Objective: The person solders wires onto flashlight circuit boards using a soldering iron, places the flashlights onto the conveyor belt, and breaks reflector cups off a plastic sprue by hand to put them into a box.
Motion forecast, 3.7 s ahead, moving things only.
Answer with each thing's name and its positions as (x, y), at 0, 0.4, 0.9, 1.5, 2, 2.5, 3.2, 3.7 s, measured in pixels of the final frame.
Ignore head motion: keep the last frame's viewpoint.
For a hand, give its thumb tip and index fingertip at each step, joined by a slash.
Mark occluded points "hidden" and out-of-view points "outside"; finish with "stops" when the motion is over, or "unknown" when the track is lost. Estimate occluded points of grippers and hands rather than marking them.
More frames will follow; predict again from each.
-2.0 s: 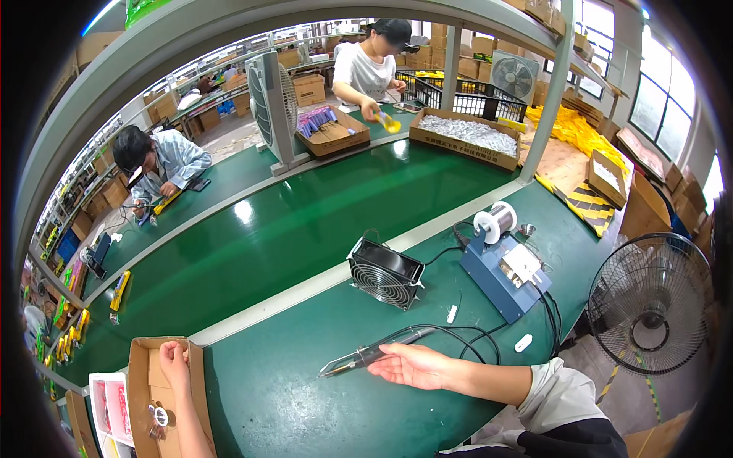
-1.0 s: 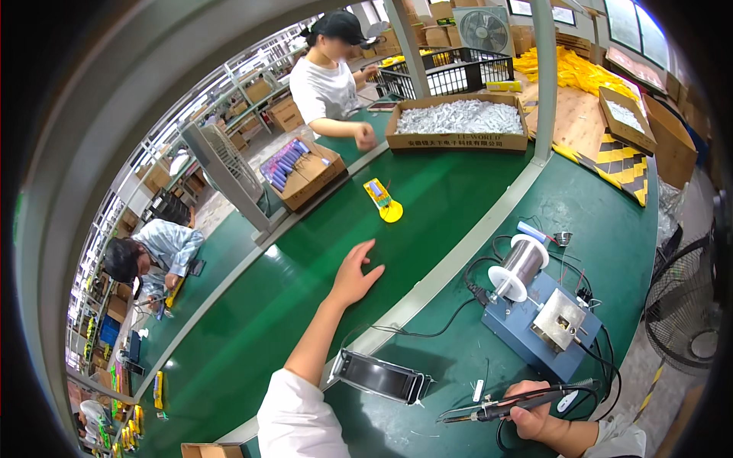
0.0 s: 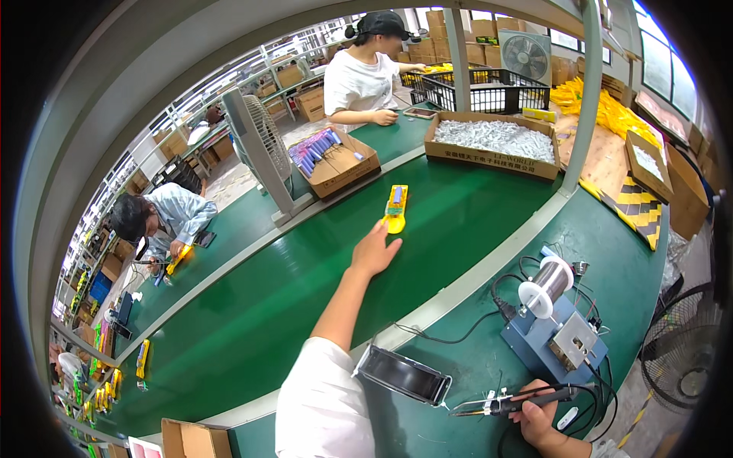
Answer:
soldering iron: (521, 401) (525, 413) (522, 411) (524, 399) (521, 387) (519, 386) (522, 385) (501, 429)
yellow flashlight body with circuit board: (395, 210) (328, 312) outside outside outside outside stops
left hand: (398, 242)/(384, 221) (325, 360)/(309, 332) outside outside outside outside outside outside
right hand: (526, 403)/(519, 400) (538, 412)/(526, 405) (539, 409)/(527, 400) (543, 390)/(530, 385) (539, 377)/(529, 374) (534, 379)/(526, 372) (539, 376)/(529, 371) (513, 421)/(515, 416)

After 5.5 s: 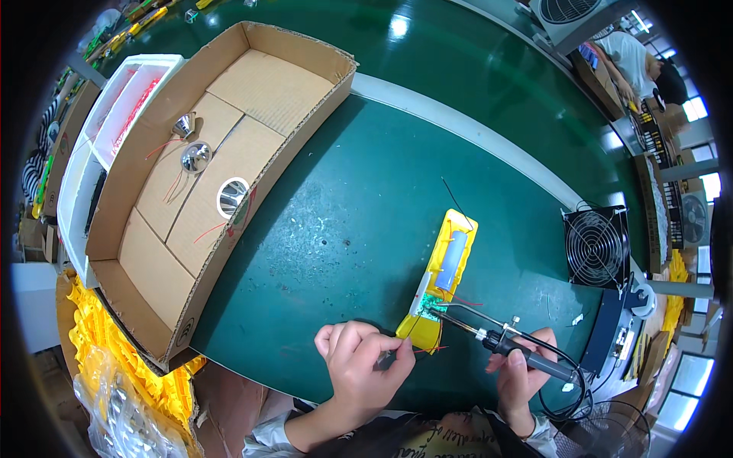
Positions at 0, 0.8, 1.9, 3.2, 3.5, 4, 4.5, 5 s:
soldering iron: (510, 347) (504, 348) (502, 351) (502, 353) (516, 362) (545, 360) (546, 358) (537, 367)
small wired reflector cup: (385, 360) hidden (383, 358) (381, 358) (381, 357) (378, 351) (374, 346) (370, 340)
right hand: (519, 350)/(525, 344) (510, 349)/(514, 343) (504, 355)/(512, 345) (503, 357)/(515, 346) (522, 366)/(530, 352) (556, 359)/(557, 359) (556, 359)/(557, 355) (551, 369)/(557, 362)

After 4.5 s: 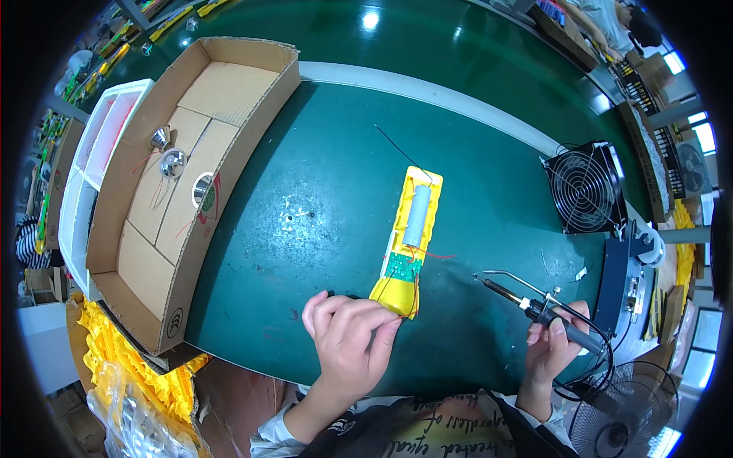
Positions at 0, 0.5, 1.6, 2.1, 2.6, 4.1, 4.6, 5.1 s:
soldering iron: (547, 317) (532, 325) (496, 308) (495, 309) (495, 305) (502, 313) (547, 329) (560, 317)
yellow flashlight body with circuit board: (409, 242) (409, 242) (409, 242) (409, 242) (409, 242) (409, 242) (409, 242) (383, 44)
small wired reflector cup: (345, 312) (337, 309) (341, 297) (343, 299) (345, 297) hidden hidden (329, 138)
left hand: (393, 322)/(387, 319) (392, 313)/(387, 310) (394, 314)/(387, 308) (388, 315)/(385, 310) (389, 313)/(386, 309) (389, 310)/(383, 309) (405, 297)/(376, 269) (378, 75)/(356, 64)
right hand: (558, 316)/(560, 313) (551, 326)/(558, 319) (513, 314)/(521, 303) (509, 315)/(518, 305) (509, 313)/(518, 304) (512, 321)/(522, 309) (549, 334)/(552, 323) (555, 315)/(552, 311)

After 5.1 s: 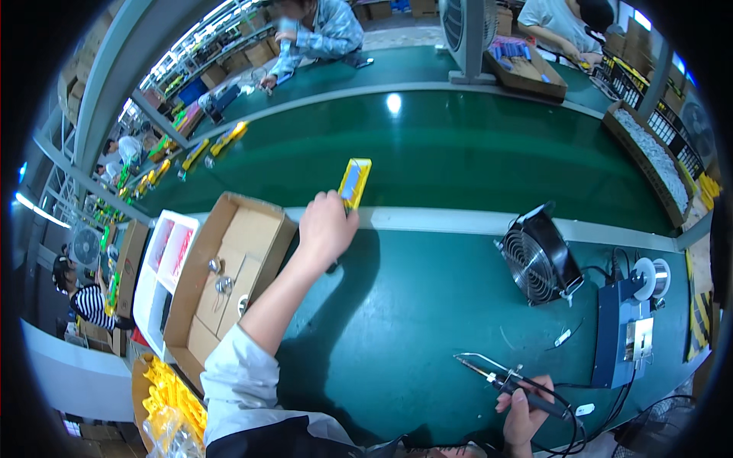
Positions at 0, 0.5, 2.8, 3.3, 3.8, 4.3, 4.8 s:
soldering iron: (518, 390) (491, 342) stops
yellow flashlight body with circuit board: (352, 187) (379, 137) (214, 149) stops
small wired reflector cup: (332, 266) (349, 178) (174, 190) stops
bunch of wired reflector cups: (226, 285) (226, 285) (261, 306) (202, 317) hidden hidden hidden
cardboard tray full of reflectors: hidden hidden hidden hidden hidden (358, 390) (388, 364)
left hand: (355, 213)/(338, 207) (381, 149)/(370, 145) (273, 298)/(269, 294) (220, 300)/(220, 298) unknown
right hand: (521, 388)/(524, 383) (514, 346)/(485, 346) unknown

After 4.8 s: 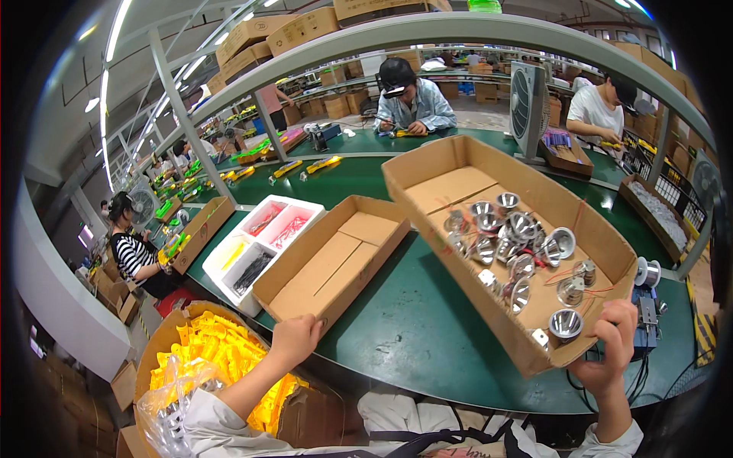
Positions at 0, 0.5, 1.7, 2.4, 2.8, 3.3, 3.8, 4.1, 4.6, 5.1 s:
shallow cardboard tray, nearly empty: (334, 263) (261, 215) (540, 90) outside (554, 13) (603, 26) hidden hidden hidden hidden
cardboard tray full of reflectors: (510, 252) (445, 262) (332, 276) stops
left hand: (319, 323)/(310, 326) (227, 270)/(210, 290) (507, 197)/(467, 223) (615, 24)/(612, 25) (602, 26)/(599, 23) (628, 136)/(637, 116) (339, 408)/(333, 392) (200, 425)/(197, 419) (208, 388)/(203, 376) (193, 381)/(191, 373)
right hand: (558, 349)/(593, 334) (444, 335)/(462, 310) (449, 375)/(448, 359) (481, 376)/(483, 368) (497, 370)/(497, 361) (482, 385)/(482, 379) (436, 434)/(430, 430) (428, 427)/(421, 421) stops

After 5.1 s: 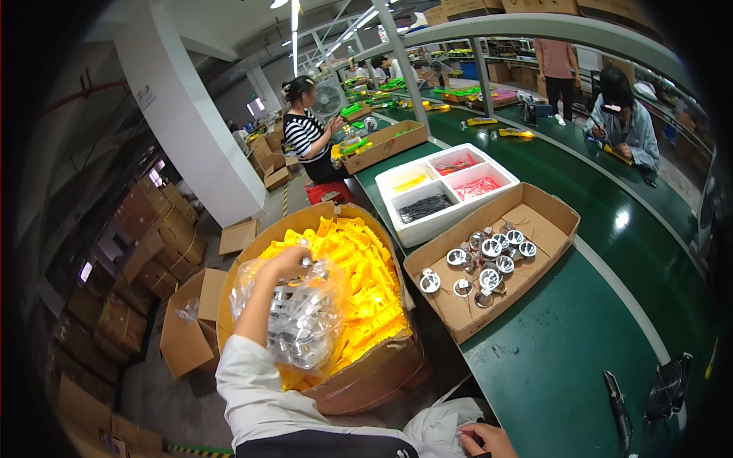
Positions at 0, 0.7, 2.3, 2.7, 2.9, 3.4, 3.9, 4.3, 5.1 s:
soldering iron: (619, 412) (619, 412) (619, 412) (619, 412) (619, 412) (626, 397) (640, 388) stops
sprue of silver reflector cups: (305, 266) (263, 214) (536, 363) (526, 355) (525, 353) (524, 363) (534, 354) (540, 309) (515, 264)
sprue of wired reflector cups: hidden (289, 254) (559, 375) (538, 384) stops
left hand: (306, 269)/(308, 261) (230, 206)/(218, 188) (535, 324)/(533, 307) (531, 324)/(524, 301) (532, 325)/(524, 303) (532, 329)/(522, 311) (543, 311)/(539, 307) (529, 236)/(528, 239) (493, 202)/(481, 210)
right hand: (467, 436)/(467, 428) (475, 444)/(473, 435) (571, 337)/(575, 317) (565, 341)/(566, 335) (599, 400)/(612, 385) (622, 421)/(629, 417) (607, 384)/(625, 366) (558, 285)/(563, 270) (530, 217)/(537, 220)

